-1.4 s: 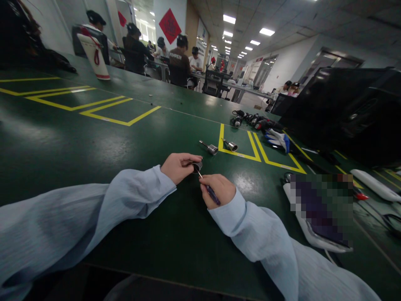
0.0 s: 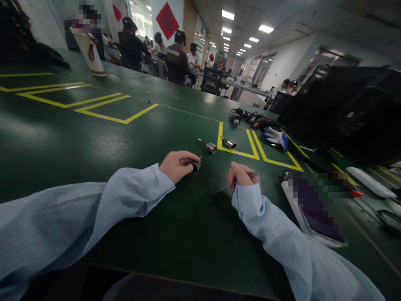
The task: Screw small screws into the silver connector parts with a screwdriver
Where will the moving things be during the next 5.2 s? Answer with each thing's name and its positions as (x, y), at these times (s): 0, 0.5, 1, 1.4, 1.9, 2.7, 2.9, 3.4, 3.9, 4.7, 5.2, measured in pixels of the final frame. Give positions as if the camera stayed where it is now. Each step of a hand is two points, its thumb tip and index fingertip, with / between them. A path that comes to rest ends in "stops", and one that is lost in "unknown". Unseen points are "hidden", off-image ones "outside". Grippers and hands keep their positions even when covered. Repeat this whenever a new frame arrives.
purple screwdriver: (235, 183) (230, 184) (225, 177) (213, 184) (211, 183) (212, 186) (212, 186) (211, 187) (214, 188) (215, 187) (214, 184)
left hand: (195, 167)/(201, 161) (195, 167)/(201, 157) (199, 163)/(200, 152) (198, 164)/(200, 151) (200, 164)/(202, 154) (200, 164)/(202, 156) (200, 165)/(202, 155) (198, 163)/(201, 157) (198, 162)/(201, 155) (197, 163)/(202, 157) (198, 163)/(201, 154)
right hand: (232, 162)/(232, 183) (224, 164)/(226, 184) (218, 173)/(212, 177) (205, 182)/(201, 182) (203, 180)/(200, 180) (205, 181)/(201, 184) (206, 181)/(202, 184) (205, 181)/(202, 185) (207, 183)/(202, 186) (207, 182)/(204, 187) (207, 180)/(202, 181)

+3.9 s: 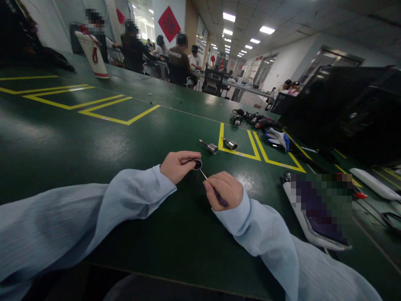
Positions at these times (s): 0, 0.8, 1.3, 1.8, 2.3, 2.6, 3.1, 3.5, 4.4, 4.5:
purple screwdriver: (214, 190) (216, 188) (215, 185) (213, 186) (212, 187) (213, 188) (212, 188) (214, 188) (208, 182) (210, 181)
silver connector part: (197, 164) (196, 163) (196, 164) (197, 165) (197, 165) (197, 166) (196, 166) (164, 132) (143, 129) (149, 132)
left hand: (199, 164)/(202, 156) (198, 165)/(203, 158) (199, 164)/(202, 155) (198, 164)/(203, 158) (198, 164)/(203, 158) (199, 164)/(204, 158) (199, 165)/(204, 161) (165, 132)/(169, 129) (155, 130)/(145, 128) (162, 139)/(152, 135)
right hand: (207, 184)/(203, 187) (207, 183)/(204, 188) (207, 181)/(202, 182) (206, 182)/(202, 183) (206, 183)/(201, 184) (206, 183)/(201, 185) (205, 183)/(202, 186) (207, 184)/(203, 186) (202, 183)/(200, 181) (204, 181)/(202, 179)

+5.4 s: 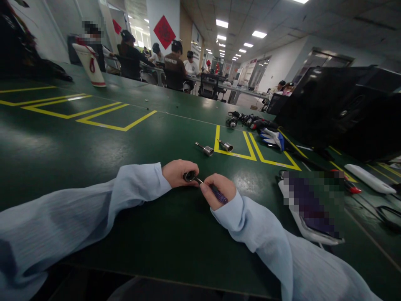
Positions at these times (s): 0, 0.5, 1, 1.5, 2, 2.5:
purple screwdriver: (212, 189) (217, 178) (217, 180) (216, 184) (214, 189) (217, 183)
right hand: (202, 186)/(204, 192) (212, 171)/(213, 181) (209, 172)/(211, 183) (209, 173)/(210, 184) (205, 183)/(205, 194) (209, 172)/(210, 185)

